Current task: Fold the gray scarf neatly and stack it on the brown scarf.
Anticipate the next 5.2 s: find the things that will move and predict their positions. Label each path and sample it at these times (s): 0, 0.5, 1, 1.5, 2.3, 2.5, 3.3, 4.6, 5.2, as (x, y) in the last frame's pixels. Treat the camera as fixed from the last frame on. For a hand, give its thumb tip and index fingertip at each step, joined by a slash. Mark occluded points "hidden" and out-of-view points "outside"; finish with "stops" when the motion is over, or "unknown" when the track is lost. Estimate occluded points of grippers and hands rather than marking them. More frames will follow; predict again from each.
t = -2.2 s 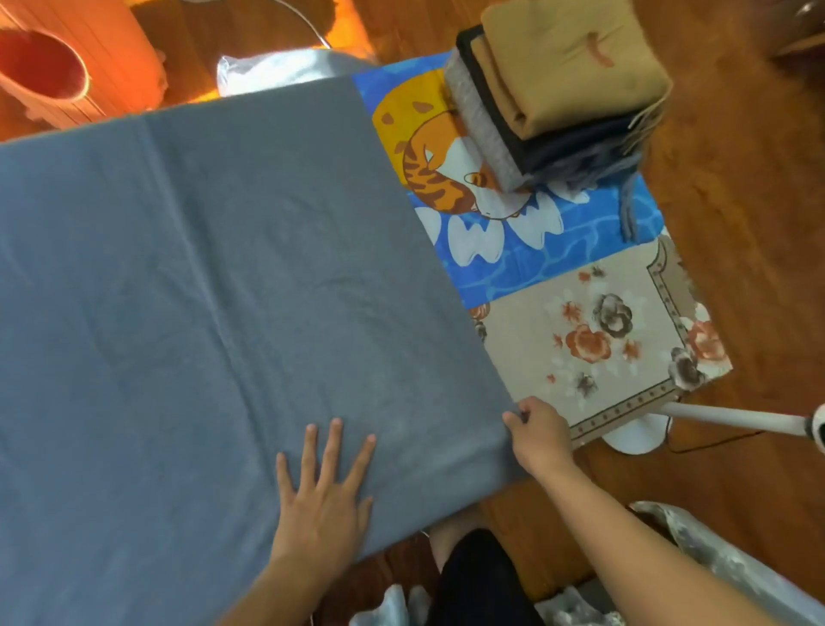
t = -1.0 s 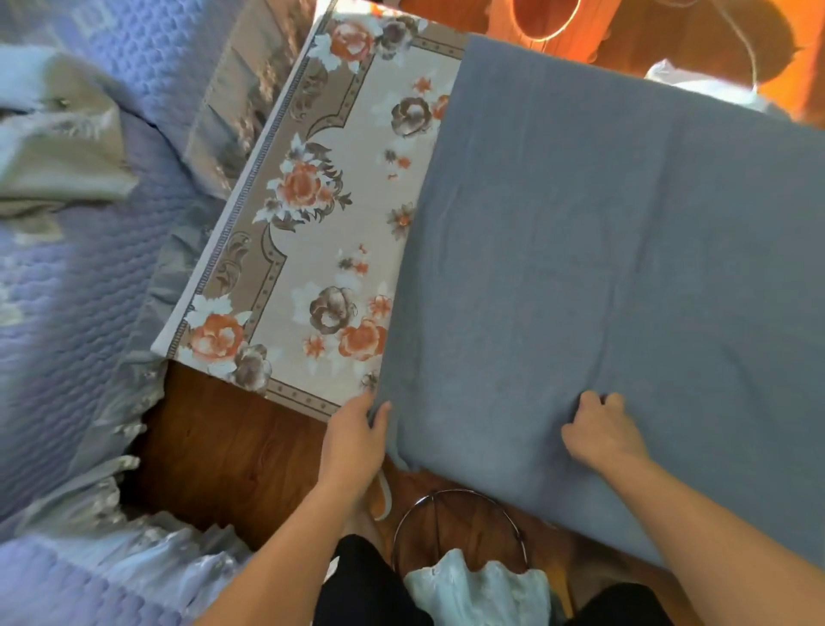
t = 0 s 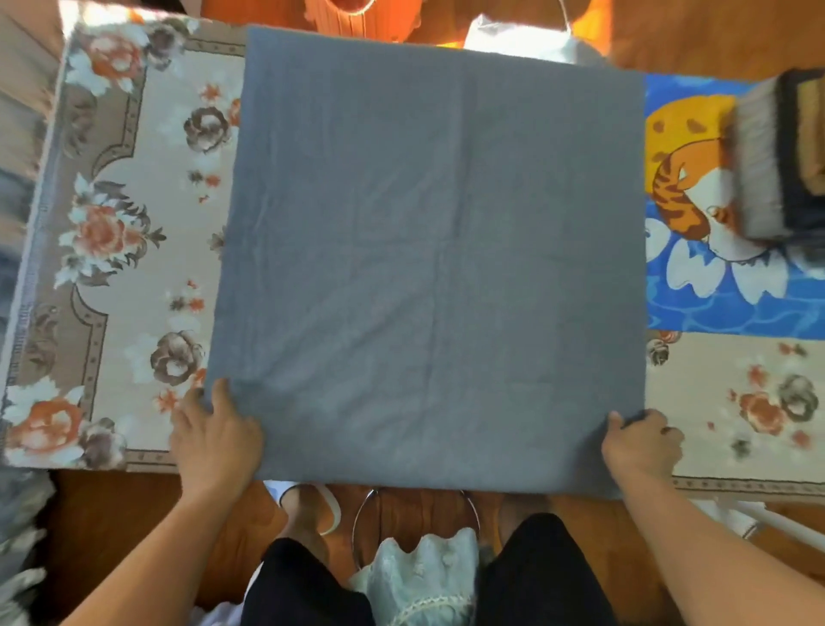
gray fringed scarf: (438, 265) (442, 249) (448, 230) (438, 198) (444, 197) (443, 191) (455, 270) (441, 338) (448, 335)
left hand: (243, 422)/(223, 387) (439, 261)/(435, 224) (433, 133)/(418, 95) (390, 126)/(376, 92) (388, 133)/(373, 97) (389, 131)/(374, 94) (444, 133)/(487, 95) (234, 424)/(231, 432) (229, 350)/(233, 343)
right hand: (617, 419)/(649, 424) (466, 236)/(475, 202) (525, 224)/(540, 196) (504, 40)/(510, 59) (525, 93)/(532, 99) (545, 26)/(542, 37) (545, 213)/(554, 165) (613, 464)/(614, 435) (653, 395)/(645, 372)

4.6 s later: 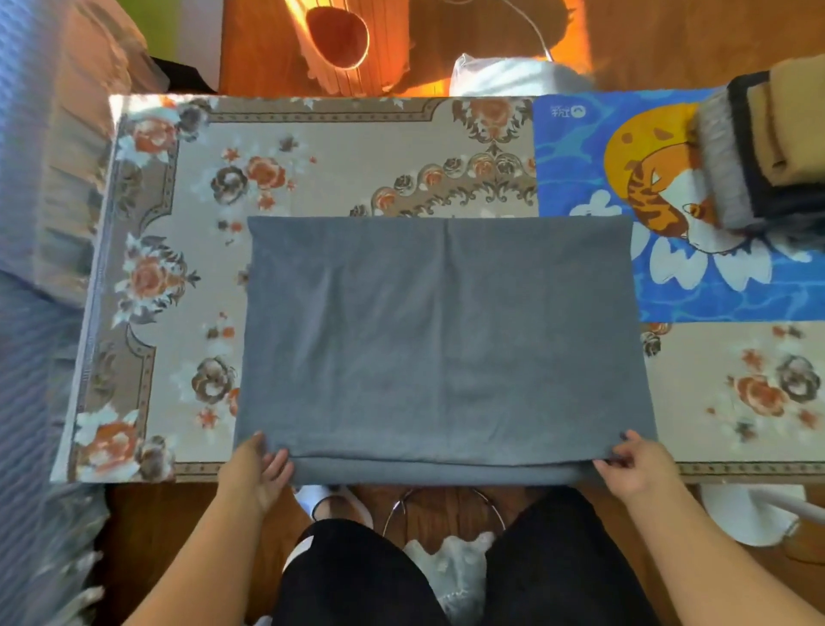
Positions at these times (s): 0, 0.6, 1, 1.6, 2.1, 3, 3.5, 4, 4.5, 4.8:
gray fringed scarf: (442, 346) (444, 341) (451, 260) (441, 328) (439, 322) (454, 220) (455, 154) (443, 233) (436, 258) (440, 254)
left hand: (265, 435)/(263, 444) (257, 368)/(260, 362) outside (274, 348)/(277, 338) (245, 324)/(238, 315) outside outside (217, 15)/(230, 32) (425, 293)/(422, 281) (392, 201)/(385, 178)
right hand: (611, 451)/(612, 425) (636, 381)/(629, 362) outside unknown

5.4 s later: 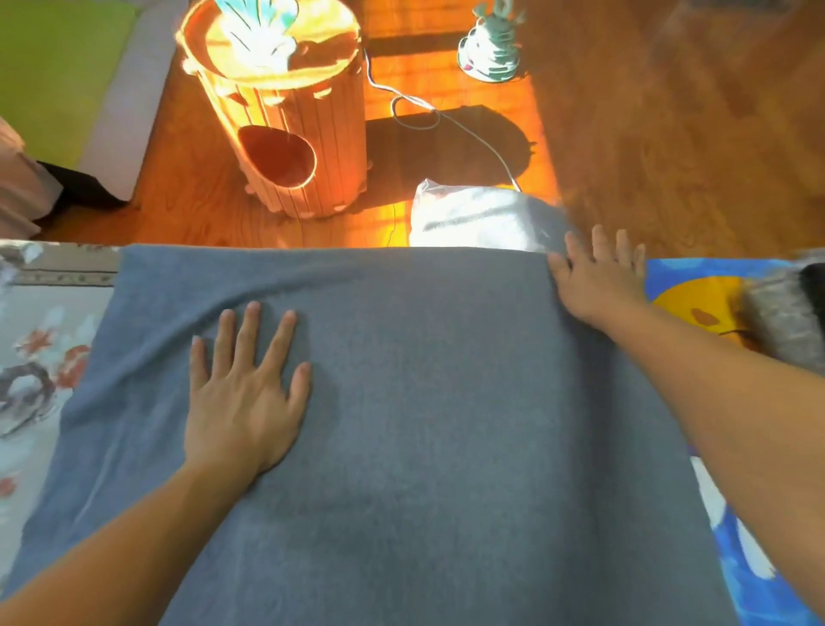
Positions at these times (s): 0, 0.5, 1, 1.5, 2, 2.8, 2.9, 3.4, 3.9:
gray fringed scarf: (380, 452) (370, 450) (397, 425) (393, 422) (398, 446) (405, 528) (404, 525) outside outside
left hand: (301, 364)/(283, 313) (164, 239)/(137, 226) (380, 329)/(370, 278) (380, 330)/(365, 282) (381, 325)/(368, 279) (380, 508)/(387, 423) (380, 508)/(387, 422) (481, 610)/(513, 597) (217, 507)/(251, 477)
right hand: (557, 254)/(575, 234) (392, 341)/(398, 297) (518, 261)/(524, 267) (561, 250)/(563, 277) (610, 267)/(618, 290) (620, 369)/(646, 334) (603, 358)/(629, 339) outside outside

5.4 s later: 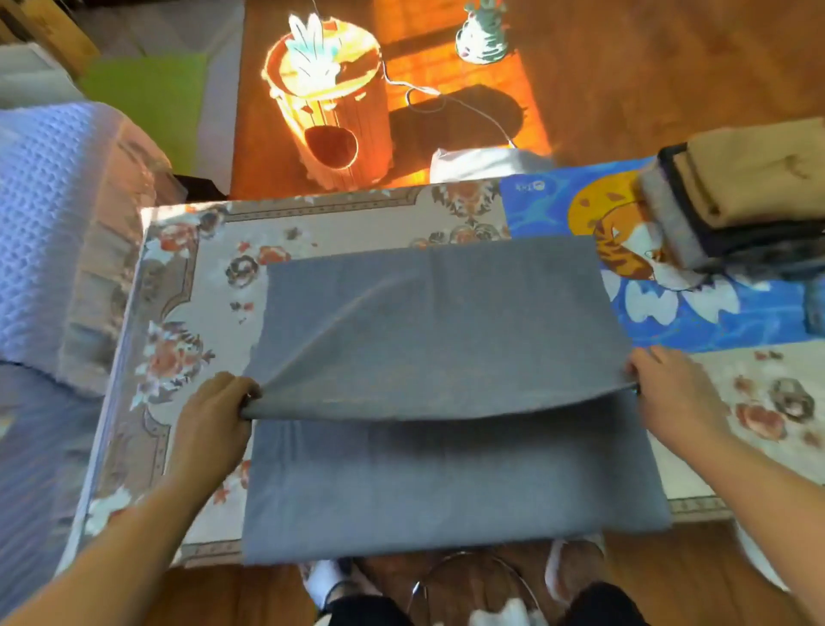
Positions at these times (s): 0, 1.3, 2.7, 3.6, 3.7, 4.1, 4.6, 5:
gray fringed scarf: (445, 387) (445, 399) (430, 336) (444, 403) (447, 397) (446, 414) (436, 375) (437, 395)
left hand: (232, 418)/(246, 405) (267, 538)/(246, 542) (392, 373)/(382, 345) (349, 524)/(341, 527) (381, 503)/(370, 466) (382, 545)/(377, 567) (281, 416)/(279, 416) (259, 440)/(251, 450)
right hand: (655, 411)/(643, 388) (629, 496)/(637, 494) (505, 338)/(504, 318) (537, 489)/(536, 475) (547, 493)/(551, 461) (621, 511)/(622, 521) (605, 401)/(609, 407) (628, 438)/(632, 425)

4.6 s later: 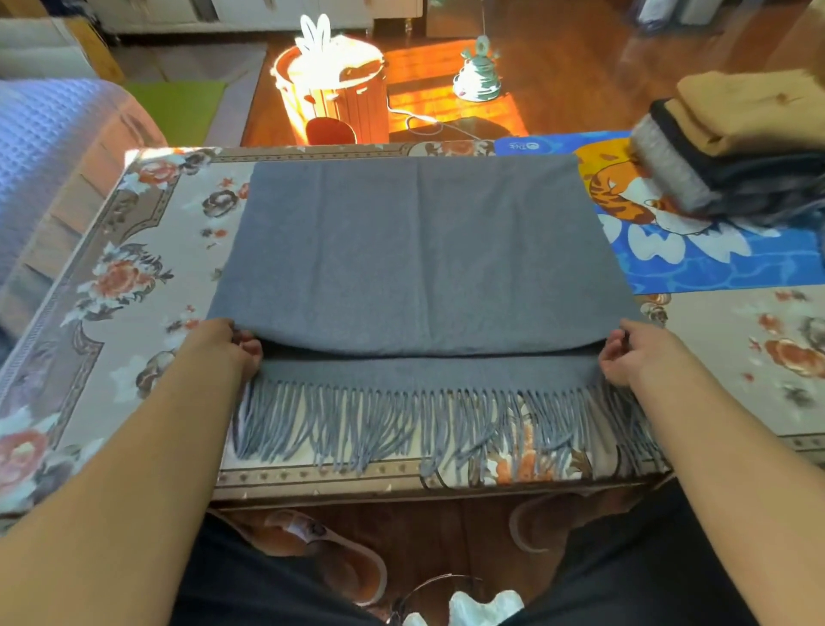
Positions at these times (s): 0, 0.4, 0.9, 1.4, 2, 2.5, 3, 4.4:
gray fringed scarf: (423, 278) (423, 286) (425, 290) (421, 295) (341, 296) (436, 305) (495, 347) (512, 352)
left hand: (238, 325)/(235, 316) (206, 343)/(192, 344) (199, 367)/(157, 363) (251, 325)/(208, 332) (274, 235)/(252, 209) (515, 455)/(493, 409) (434, 553)/(455, 526) (300, 308)/(308, 319)
right hand: (617, 323)/(623, 322) (650, 346)/(652, 334) (657, 374)/(692, 349) (447, 241)/(443, 226) (452, 217)/(465, 197) (600, 288)/(622, 291) (682, 402)/(703, 401) (673, 288)/(664, 301)

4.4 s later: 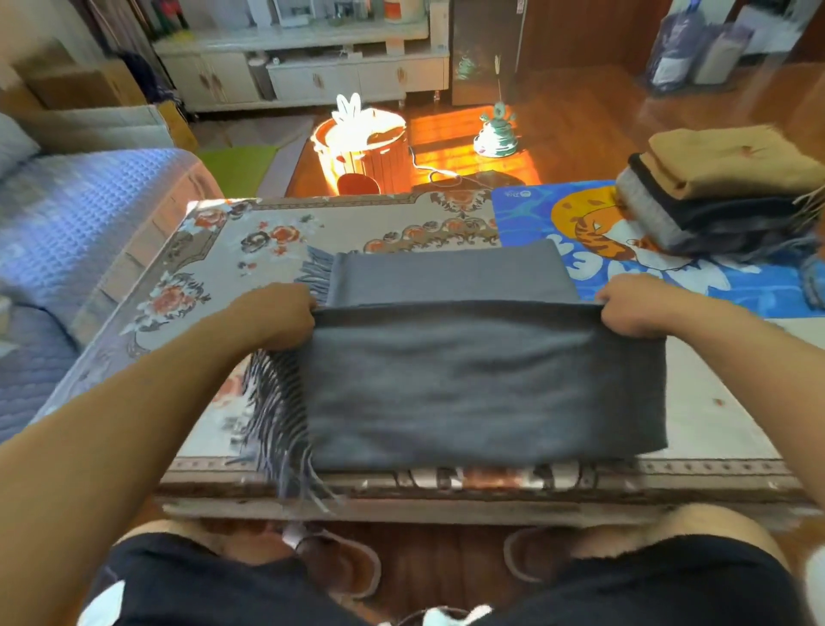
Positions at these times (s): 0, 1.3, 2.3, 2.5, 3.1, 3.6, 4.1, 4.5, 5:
gray fringed scarf: (470, 361) (460, 348) (452, 339) (443, 338) (445, 310) (443, 313) (436, 339) (448, 342) (464, 355)
left hand: (297, 318)/(303, 327) (373, 300)/(370, 274) (339, 255)/(330, 254) (329, 255)/(322, 248) (348, 368)/(336, 352) (320, 382)/(326, 368) (277, 422)/(290, 379) (439, 426)/(436, 385) (305, 407)/(283, 390)
right hand: (616, 309)/(608, 321) (555, 310)/(577, 297) (555, 247)/(561, 258) (549, 245)/(556, 262) (574, 298)/(579, 319) (588, 395)/(579, 378) (573, 421)/(575, 399) (611, 395)/(612, 419) (538, 394)/(555, 365)

